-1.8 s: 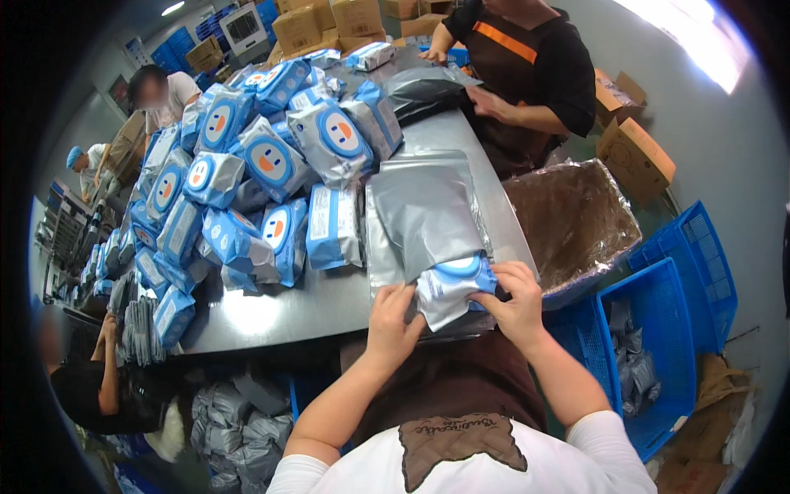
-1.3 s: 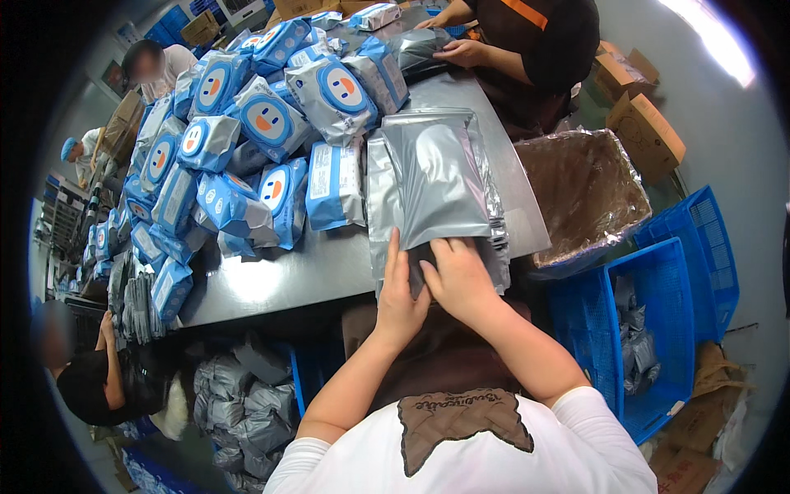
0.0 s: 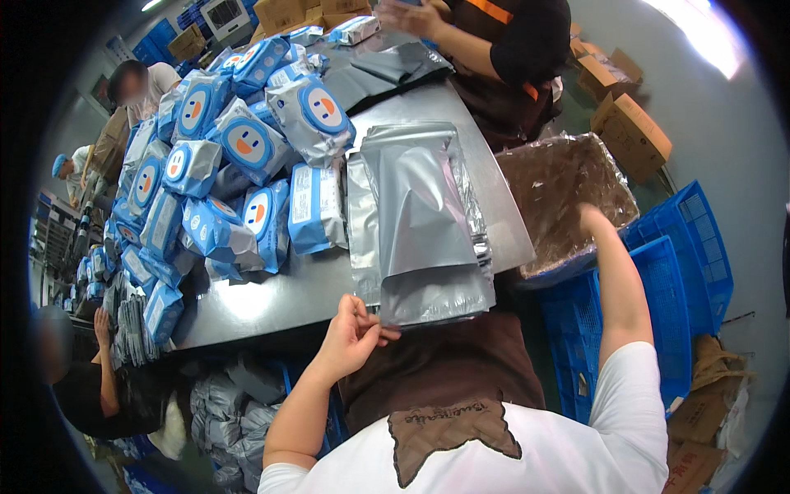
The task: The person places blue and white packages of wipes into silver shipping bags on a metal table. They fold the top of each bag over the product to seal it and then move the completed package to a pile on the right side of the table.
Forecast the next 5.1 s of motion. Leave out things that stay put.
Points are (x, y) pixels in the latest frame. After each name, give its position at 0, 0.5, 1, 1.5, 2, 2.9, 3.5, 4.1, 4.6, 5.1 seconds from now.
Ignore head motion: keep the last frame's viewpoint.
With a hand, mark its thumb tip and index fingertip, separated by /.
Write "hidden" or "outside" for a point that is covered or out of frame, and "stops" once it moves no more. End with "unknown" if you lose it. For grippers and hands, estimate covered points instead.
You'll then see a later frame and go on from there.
silver shipping bag: (426, 222) (419, 211) (416, 203) (651, 253) hidden hidden hidden hidden hidden hidden
blue and white wipes pack: (314, 119) (314, 119) (314, 119) (314, 119) (314, 119) (314, 119) (323, 119) (490, 212) (551, 218) (474, 297)
silver shipping bag: hidden hidden hidden (407, 218) (412, 215) (422, 239) (425, 257) (433, 234) (429, 245) (427, 233)
blue and white wipes pack: (317, 207) (317, 207) (317, 207) (317, 207) (317, 207) (317, 207) (307, 234) stops
left hand: (378, 328)/(364, 317) (383, 280)/(385, 276) (385, 224)/(375, 228) (377, 247)/(364, 223) (393, 254)/(373, 225) (393, 242)/(368, 216) (330, 266)/(298, 236) (427, 270)/(410, 230) (415, 298)/(410, 266) (426, 226)/(411, 183)
right hand: (569, 207)/(571, 193) (478, 262)/(482, 257) (453, 195)/(467, 167) (656, 254)/(674, 233) (395, 164)/(399, 152) (382, 190)/(392, 163) (329, 131)/(350, 98) (522, 226)/(501, 196) (599, 254)/(562, 224) (512, 325)/(499, 266)

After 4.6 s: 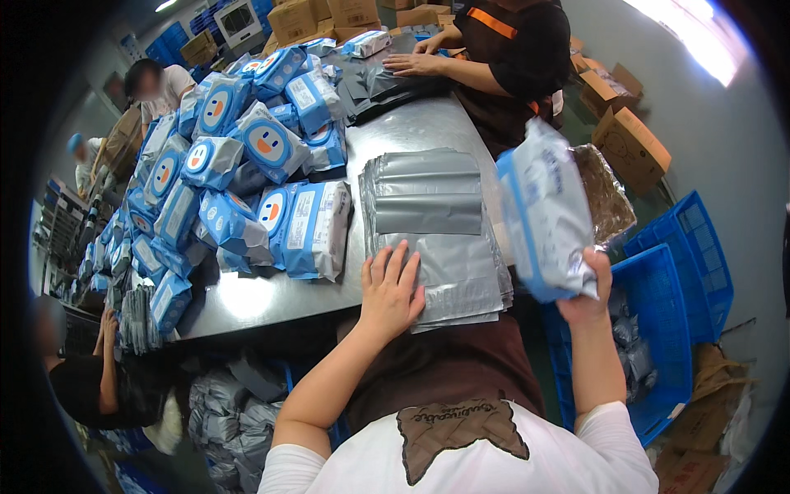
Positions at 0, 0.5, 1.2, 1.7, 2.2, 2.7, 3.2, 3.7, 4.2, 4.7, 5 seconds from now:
blue and white wipes pack: (548, 212) (476, 284) (479, 298) (480, 263) (457, 271) hidden hidden hidden hidden hidden hidden
silver shipping bag: (434, 241) (432, 231) (429, 214) (425, 207) (431, 208) (417, 215) (420, 223) (425, 229) (421, 204) (425, 205) (657, 256)
left hand: (419, 291)/(416, 259) (432, 224)/(419, 184) (416, 281)/(411, 245) (435, 294)/(448, 248) (424, 309)/(415, 270) (416, 301)/(396, 266) (394, 325)/(380, 323) (374, 277)/(377, 248) (380, 225)/(379, 248) (370, 233)/(356, 224) (336, 249)/(302, 216)
right hand: (593, 248)/(559, 221) (511, 315)/(500, 259) (527, 314)/(493, 272) (460, 292)/(471, 248) (476, 293)/(481, 266) (416, 288)/(412, 276) (422, 338)/(425, 328) (508, 218)/(495, 183) (464, 211)/(473, 231) (412, 220)/(410, 177) (681, 263)/(689, 249)

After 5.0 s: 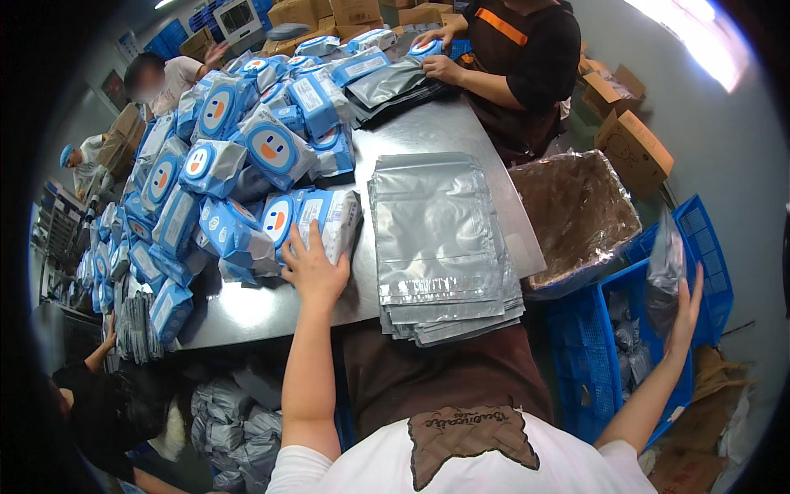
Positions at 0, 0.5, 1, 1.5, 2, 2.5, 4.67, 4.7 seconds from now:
blue and white wipes pack: (326, 228) (422, 234) (481, 235) (490, 279) (470, 277) (428, 294) hidden hidden
silver shipping bag: (434, 232) (434, 232) (433, 227) (444, 210) (436, 214) (448, 237) (444, 244) (444, 243)
left hand: (345, 258)/(310, 224) (365, 205)/(388, 220) (398, 282)/(407, 266) (436, 287)/(437, 234) (427, 317)/(422, 268) (420, 316)/(400, 289) (409, 301)/(418, 290) (410, 302)/(419, 295)
right hand: (688, 278)/(695, 262) (474, 271)/(445, 231) (512, 262)/(491, 218) (483, 318)/(492, 264) (489, 321)/(483, 256) (455, 317)/(466, 307) (497, 285)/(488, 282) (495, 290)/(491, 289)

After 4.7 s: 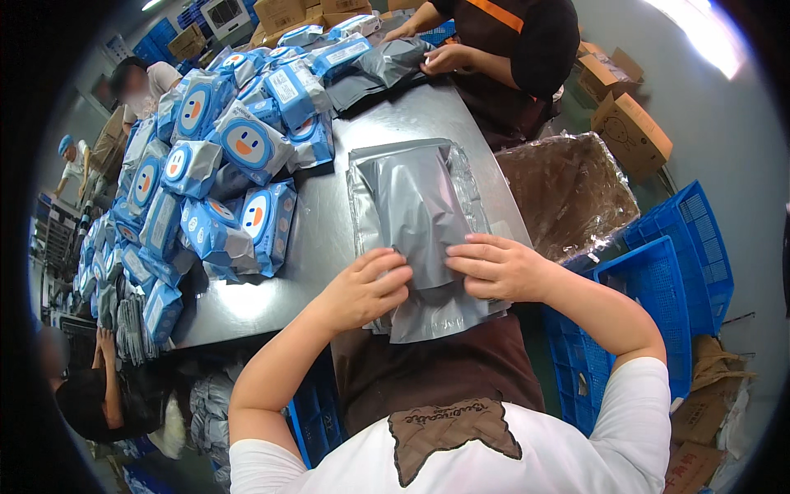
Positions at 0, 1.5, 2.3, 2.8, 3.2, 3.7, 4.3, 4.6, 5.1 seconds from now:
blue and white wipes pack: (216, 232) (363, 229) (470, 276) (450, 253) (438, 259) hidden hidden hidden hidden
silver shipping bag: hidden (414, 207) (415, 202) (405, 189) (417, 200) (422, 211) (428, 228) (429, 231) (422, 211)
left hand: (390, 296)/(398, 290) (285, 225)/(300, 201) (406, 277)/(395, 212) (413, 284)/(413, 228) (413, 294)/(408, 266) (409, 297)/(388, 278) (393, 331)/(370, 330) (360, 308)/(356, 280) (380, 250)/(374, 262)
right hand: (480, 283)/(474, 282) (472, 269)/(464, 196) (514, 308)/(497, 252) (433, 294)/(460, 231) (467, 274)/(476, 247) (419, 288)/(420, 281) (539, 268)/(545, 275) (572, 202)/(566, 176) (479, 237)/(485, 250)

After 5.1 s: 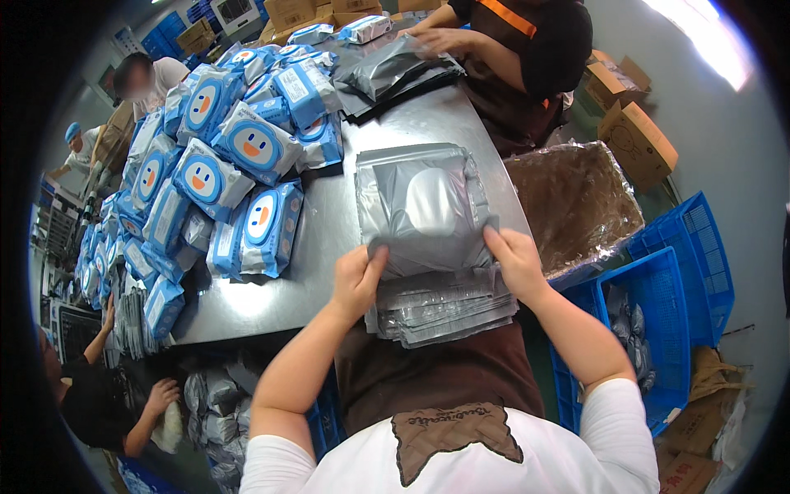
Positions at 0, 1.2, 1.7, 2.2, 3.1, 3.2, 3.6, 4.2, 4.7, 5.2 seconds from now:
blue and white wipes pack: (270, 227) (282, 241) (455, 241) (494, 224) (443, 270) (450, 269) (429, 304) hidden hidden hidden
silver shipping bag: hidden (404, 215) (404, 215) (405, 215) (385, 204) (395, 205) (433, 226) (416, 238) (438, 247) (437, 245)
left hand: (385, 253)/(379, 265) (294, 271)/(257, 239) (401, 256)/(415, 216) (395, 279)/(394, 252) (415, 312)/(399, 257) (418, 319)/(404, 265) (407, 321)/(402, 300) (405, 335)/(387, 336) (390, 350)/(374, 345) (392, 305)/(397, 300)
right hand: (485, 244)/(491, 256) (579, 276)/(595, 246) (495, 296)/(499, 230) (545, 255)/(511, 232) (464, 313)/(480, 249) (480, 307)/(480, 250) (462, 309)/(478, 304) (414, 332)/(413, 318) (567, 216)/(571, 207) (491, 284)/(489, 283)

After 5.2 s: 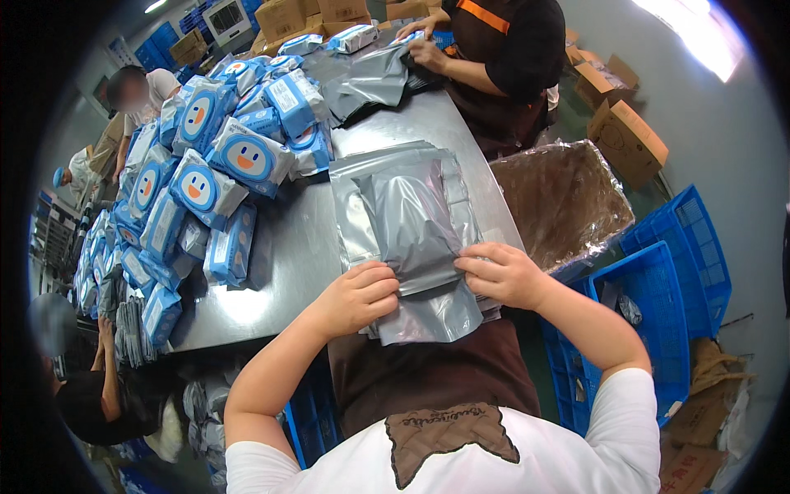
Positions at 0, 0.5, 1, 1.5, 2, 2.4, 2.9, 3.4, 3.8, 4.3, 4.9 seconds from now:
silver shipping bag: (415, 241) (413, 225) (417, 212) (436, 208) (419, 213) (642, 276) hidden hidden hidden hidden hidden
blue and white wipes pack: (230, 245) (230, 245) (230, 245) (230, 245) (230, 245) (230, 245) (230, 245) (236, 242) (235, 258) (407, 244) (480, 299)
silver shipping bag: hidden hidden hidden hidden hidden (408, 228) (422, 238) (416, 238) (416, 238) (416, 238) (414, 221)
left hand: (381, 306)/(386, 302) (381, 245)/(369, 260) (409, 285)/(376, 241) (405, 281)/(391, 239) (401, 277)/(382, 249) (348, 214)/(324, 190) (415, 252)/(388, 210) (258, 264)/(219, 248) (246, 272)/(218, 257) (335, 217)/(358, 230) (404, 298)/(401, 274)
right hand: (478, 283)/(476, 281) (478, 241)/(492, 247) (470, 263)/(470, 218) (564, 190)/(564, 176) (433, 267)/(447, 250) (698, 277)/(690, 267) (676, 199)/(681, 200) (575, 225)/(568, 211) (535, 210)/(535, 189) (466, 283)/(449, 214) (545, 322)/(505, 280)

